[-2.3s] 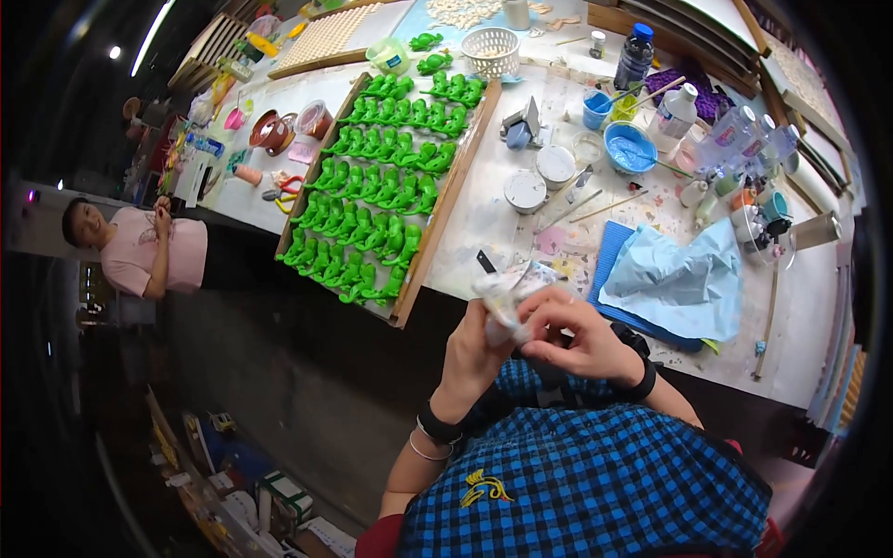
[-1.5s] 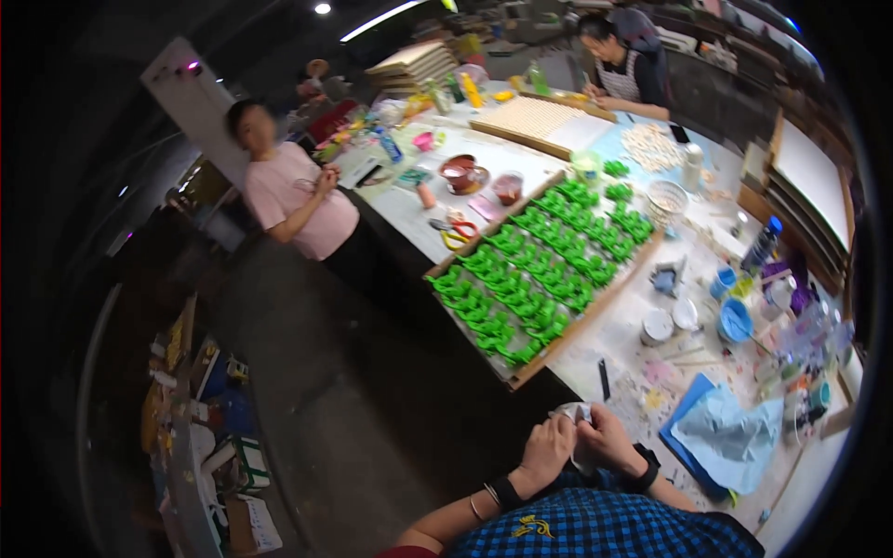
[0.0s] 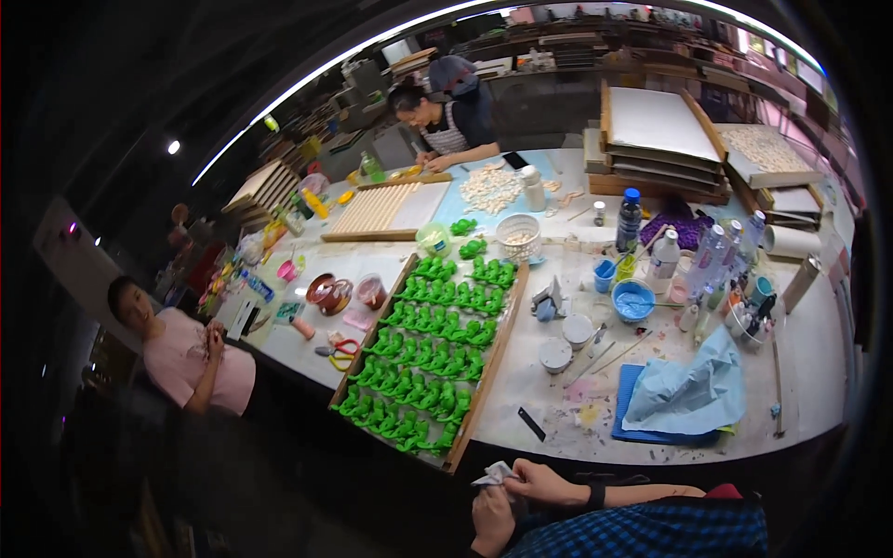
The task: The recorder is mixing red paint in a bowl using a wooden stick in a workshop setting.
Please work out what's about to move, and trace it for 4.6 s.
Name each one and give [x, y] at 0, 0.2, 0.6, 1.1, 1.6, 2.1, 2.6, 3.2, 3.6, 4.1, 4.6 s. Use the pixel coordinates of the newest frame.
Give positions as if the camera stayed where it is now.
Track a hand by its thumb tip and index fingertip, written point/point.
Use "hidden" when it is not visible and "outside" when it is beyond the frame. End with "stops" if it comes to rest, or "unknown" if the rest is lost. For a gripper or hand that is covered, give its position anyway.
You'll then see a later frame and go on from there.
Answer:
paint-stained white rag: [494, 474] [506, 468] [507, 467] [512, 467] [535, 434] [510, 474] [507, 475] [517, 474] [529, 466] [532, 435] [536, 442]
small translucent squeeze bottle: hidden hidden hidden hidden [491, 494] hidden hidden hidden hidden [501, 473] [444, 483]
left hand: [507, 492]/[500, 491] [513, 486]/[505, 486] [525, 480]/[516, 474] [515, 469]/[489, 463] [517, 492]/[504, 481] [531, 483]/[519, 469] [515, 496]/[513, 488] [508, 472]/[498, 467] [522, 473]/[512, 467] [515, 475]/[500, 465] [471, 479]/[448, 474]
right hand: [503, 482]/[516, 481] [510, 478]/[517, 478] [518, 478]/[511, 476] [517, 456]/[526, 465] [552, 424]/[549, 440] [519, 482]/[516, 475] [533, 486]/[532, 477] [523, 465]/[522, 472] [536, 467]/[533, 469] [544, 432]/[540, 435] [546, 435]/[540, 435]

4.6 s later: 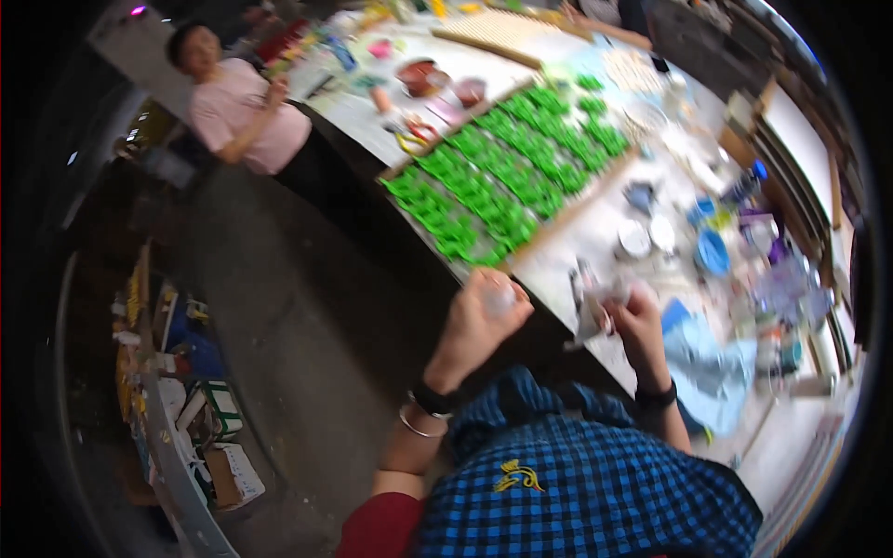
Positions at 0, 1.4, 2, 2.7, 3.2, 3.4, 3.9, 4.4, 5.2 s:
paint-stained white rag: [594, 310] [563, 305] [570, 309] [648, 315] [626, 301] [631, 307] [635, 308] [644, 312] [644, 312]
small translucent squeeze bottle: [498, 297] hidden hidden [533, 343] [518, 358] [534, 358] [521, 359] [434, 356] [313, 320]
left hand: [528, 306]/[508, 289] [550, 316]/[545, 316] [556, 317]/[554, 310] [557, 356]/[543, 338] [542, 367]/[526, 351] [554, 366]/[540, 353] [545, 360]/[529, 354] [458, 354]/[450, 348] [319, 312]/[319, 310]
right hand: [609, 308]/[601, 306] [565, 316]/[562, 304] [572, 305]/[567, 301] [652, 324]/[660, 323] [602, 327]/[616, 316] [615, 328]/[627, 319] [634, 300]/[646, 289] [469, 356]/[466, 336] [308, 309]/[315, 310]

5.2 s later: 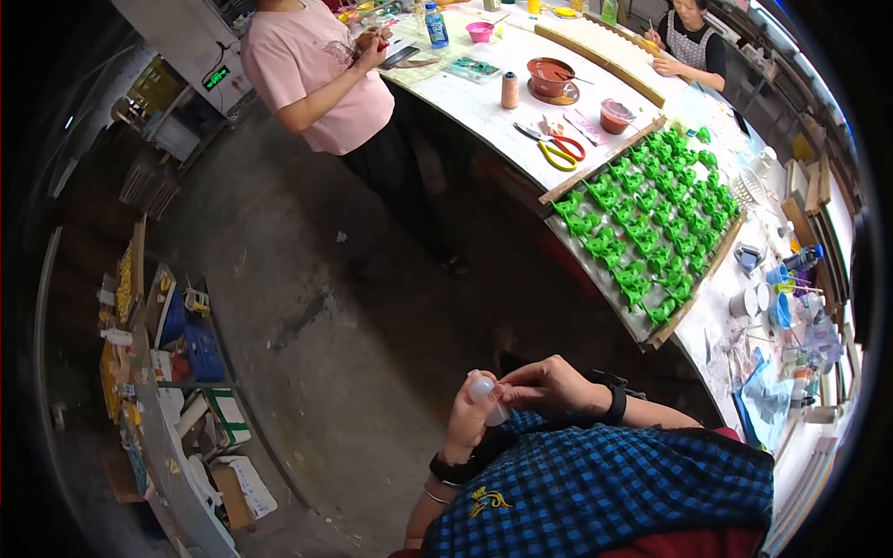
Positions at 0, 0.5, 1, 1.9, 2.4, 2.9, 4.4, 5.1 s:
small translucent squeeze bottle: [487, 398] [432, 248] [397, 153] [434, 144] [469, 115] [491, 105] [487, 108] [475, 95]
left hand: [498, 388]/[493, 383] [449, 242]/[441, 240] [412, 160]/[406, 124] [444, 151]/[442, 144] [478, 118]/[473, 114] [495, 110]/[496, 105] [502, 119]/[498, 110] [489, 103]/[485, 97]
right hand: [509, 395]/[503, 389] [501, 210]/[491, 211] [481, 166]/[483, 172] [515, 127]/[521, 132] [540, 142]/[546, 144] [544, 131]/[551, 134] [530, 123]/[520, 123] [592, 141]/[595, 147]

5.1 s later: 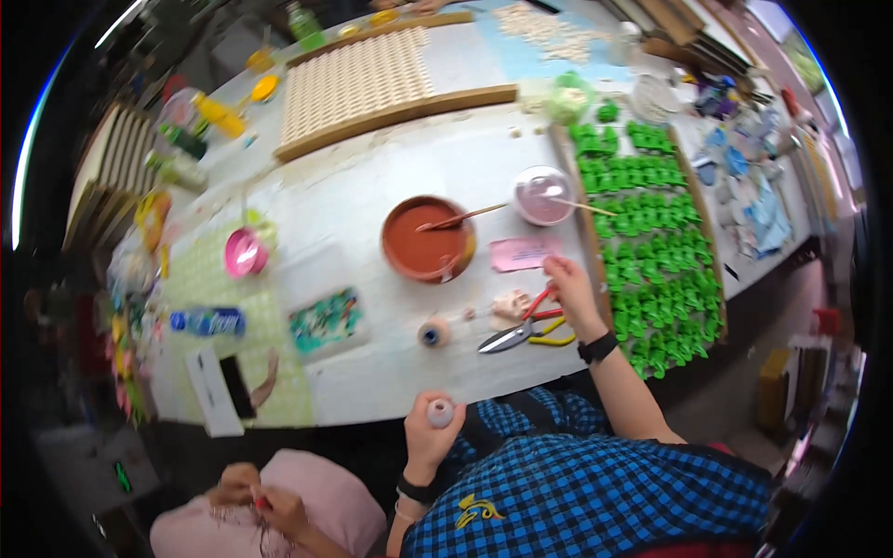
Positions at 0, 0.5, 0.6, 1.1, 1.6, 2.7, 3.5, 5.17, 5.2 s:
small translucent squeeze bottle: [440, 412] [465, 399] [467, 404] [475, 402] [474, 397] [474, 386] [424, 395] [439, 392] [440, 393]
clear round plastic lid: [543, 194] [544, 195] [544, 193] [516, 287] [503, 285] stops
left hand: [466, 402]/[450, 399] [485, 391]/[471, 387] [490, 395]/[474, 389] [496, 393]/[480, 388] [494, 387]/[479, 384] [491, 377]/[477, 372] [446, 386]/[431, 382] [460, 385]/[445, 380] [462, 385]/[446, 380]
right hand: [545, 262]/[546, 260] [558, 210]/[557, 227] [558, 212]/[560, 227] [533, 275]/[536, 285] [586, 206]/[578, 201] [601, 208]/[589, 206] [464, 295]/[456, 265] [580, 230]/[575, 223] [585, 224]/[580, 217]

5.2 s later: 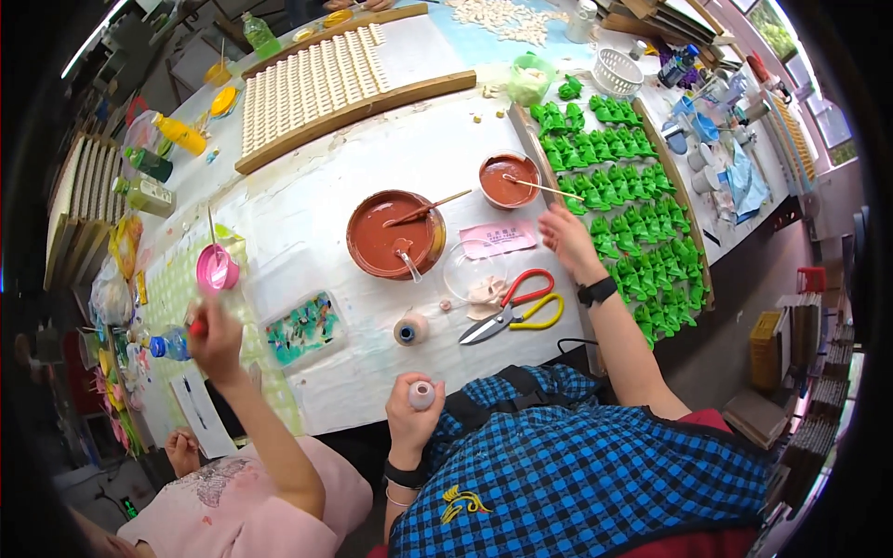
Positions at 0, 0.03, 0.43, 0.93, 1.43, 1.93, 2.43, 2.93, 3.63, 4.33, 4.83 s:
small translucent squeeze bottle: [421, 395] [422, 395] [428, 390] [436, 384] [436, 383] [417, 396] [424, 388] [479, 392] [557, 392] [738, 335] [723, 257]
small plastic tub of red paint: [509, 180] [509, 180] [509, 180] [504, 184] [506, 182] [512, 205] [509, 315] [571, 339] [702, 357] [760, 326] [752, 256]
thin wooden stirring stick: [546, 188] [546, 188] [542, 184] [543, 193] [539, 192] [557, 220] [558, 320] [622, 352] [735, 379] [780, 344] [777, 265]
right hand: [546, 210]/[541, 204] [550, 203]/[545, 197] [552, 184]/[539, 181] [535, 187]/[525, 194] [537, 182]/[528, 197] [548, 204]/[541, 220] [554, 299]/[542, 304] [612, 341]/[602, 327] [722, 369]/[715, 359] [770, 336]/[763, 334] [763, 261]/[757, 257]

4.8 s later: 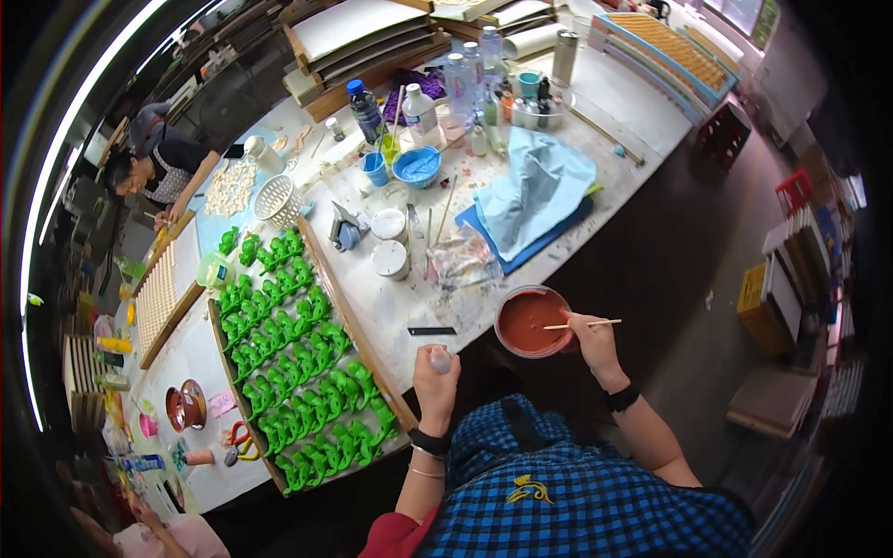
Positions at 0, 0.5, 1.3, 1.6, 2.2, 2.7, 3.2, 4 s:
small translucent squeeze bottle: [440, 360] [417, 301] [441, 302] [441, 294] [434, 295] [433, 303] [424, 296] [424, 290]
small plastic tub of red paint: [534, 322] [467, 255] [467, 234] [473, 223] [454, 233] stops
thin wooden stirring stick: [582, 325] [505, 239] [502, 214] [506, 206] [479, 214] [481, 208] [474, 212] [477, 204]
left hand: [454, 354]/[442, 349] [432, 298]/[414, 295] [454, 290]/[442, 294] [452, 283]/[439, 288] [449, 281]/[435, 287] [449, 287]/[425, 294] [438, 293]/[414, 286] [437, 288]/[413, 284]
right hand: [573, 316]/[560, 312] [496, 235]/[488, 246] [492, 212]/[484, 217] [495, 202]/[493, 214] [479, 211]/[475, 219] [471, 211]/[475, 217] [472, 206]/[472, 215] [474, 197]/[476, 207]

